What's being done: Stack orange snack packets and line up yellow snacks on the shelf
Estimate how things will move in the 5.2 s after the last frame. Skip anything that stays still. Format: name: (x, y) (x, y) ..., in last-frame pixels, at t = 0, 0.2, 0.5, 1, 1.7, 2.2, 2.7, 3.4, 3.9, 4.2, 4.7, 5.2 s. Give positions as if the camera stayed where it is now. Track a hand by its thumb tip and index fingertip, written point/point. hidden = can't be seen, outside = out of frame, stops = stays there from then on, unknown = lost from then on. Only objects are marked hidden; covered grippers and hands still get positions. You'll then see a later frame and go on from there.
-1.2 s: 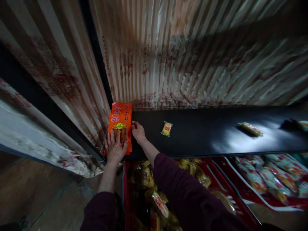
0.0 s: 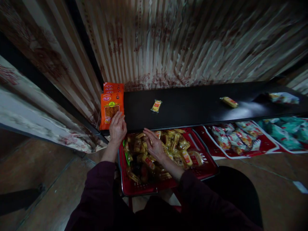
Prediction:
small yellow wrapped snack: (156, 106) (156, 106) (156, 106) (156, 107) (154, 110) (155, 113) (154, 111) (152, 108) (151, 108) (151, 108) (150, 107) (146, 107)
left hand: (123, 121)/(125, 116) (135, 130)/(140, 124) (148, 137)/(153, 132) (148, 127)/(152, 121) (148, 147)/(151, 140) (153, 143)/(155, 143) (152, 120)/(153, 114) (150, 115)/(150, 111) (150, 116)/(150, 112) (150, 116)/(150, 111) (150, 113)/(149, 109) (149, 112)/(147, 112)
right hand: (147, 139)/(142, 132) (157, 149)/(151, 141) (162, 126)/(158, 118) (152, 111)/(150, 106) (152, 122)/(150, 113) (155, 122)/(153, 119) (155, 119)/(152, 118) (153, 112)/(153, 108) (153, 113)/(153, 109) (153, 112)/(154, 108) (151, 115)/(151, 107) (148, 120)/(148, 107)

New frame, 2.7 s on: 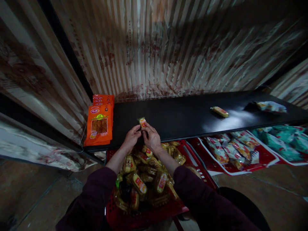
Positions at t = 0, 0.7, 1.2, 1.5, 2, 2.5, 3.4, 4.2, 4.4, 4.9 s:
small yellow wrapped snack: (143, 123) (141, 120) (140, 120) (140, 120) (139, 119) (134, 120) (132, 119) (129, 120) (128, 120) (125, 114)
left hand: (141, 133)/(142, 126) (139, 127)/(139, 123) (139, 128)/(139, 124) (139, 129)/(139, 123) (138, 126)/(137, 121) (136, 125)/(135, 124) (133, 124)/(131, 119) (130, 128)/(130, 120) (129, 128)/(129, 120) (127, 122)/(126, 114)
right hand: (144, 132)/(141, 130) (142, 124)/(143, 120) (141, 125)/(142, 120) (141, 125)/(143, 120) (139, 127)/(140, 119) (136, 133)/(136, 119) (134, 124)/(133, 121) (133, 125)/(132, 122) (132, 124)/(131, 121) (129, 119)/(128, 116)

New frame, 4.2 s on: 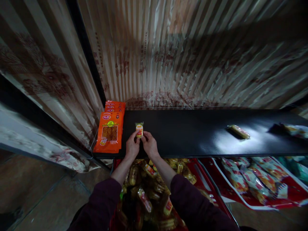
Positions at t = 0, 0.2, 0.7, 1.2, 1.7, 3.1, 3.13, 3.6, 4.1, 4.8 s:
small yellow wrapped snack: (139, 130) (138, 130) (136, 123) (133, 117) (132, 112) (129, 107) stops
left hand: (140, 139)/(140, 131) (139, 139)/(139, 130) (136, 131)/(137, 124) (134, 123)/(134, 117) unknown
right hand: (142, 136)/(141, 132) (142, 135)/(140, 131) (139, 129)/(138, 125) (136, 122)/(136, 119) (136, 117)/(136, 114) (132, 113)/(130, 111) (131, 113)/(130, 111) (131, 113)/(131, 111) (132, 114)/(131, 110) (136, 119)/(133, 117)

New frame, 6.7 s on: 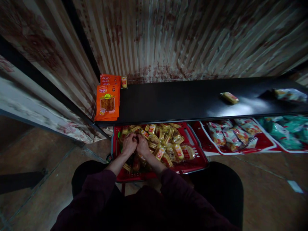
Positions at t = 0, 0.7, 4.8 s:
left hand: (133, 139)/(137, 137) (132, 138)/(134, 131) unknown
right hand: (136, 141)/(134, 136) (141, 139)/(138, 135) (138, 137)/(141, 132)

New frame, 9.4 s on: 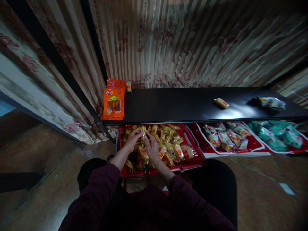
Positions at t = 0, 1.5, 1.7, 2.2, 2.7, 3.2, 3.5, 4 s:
small yellow wrapped snack: (143, 132) (148, 130) (148, 128) (145, 120) (140, 108) (137, 102) (136, 100) (135, 97)
left hand: (144, 132)/(141, 134) (145, 137)/(146, 129) (145, 135)/(146, 127) (143, 126)/(142, 120) (138, 114)/(138, 109) (134, 108)/(135, 104) (133, 107)/(135, 103) (133, 104)/(135, 99)
right hand: (146, 137)/(145, 133) (148, 136)/(151, 129) (149, 133)/(151, 127) (145, 125)/(147, 119) (141, 113)/(142, 107) (138, 106)/(140, 102) (137, 104)/(138, 100) (136, 102)/(136, 98)

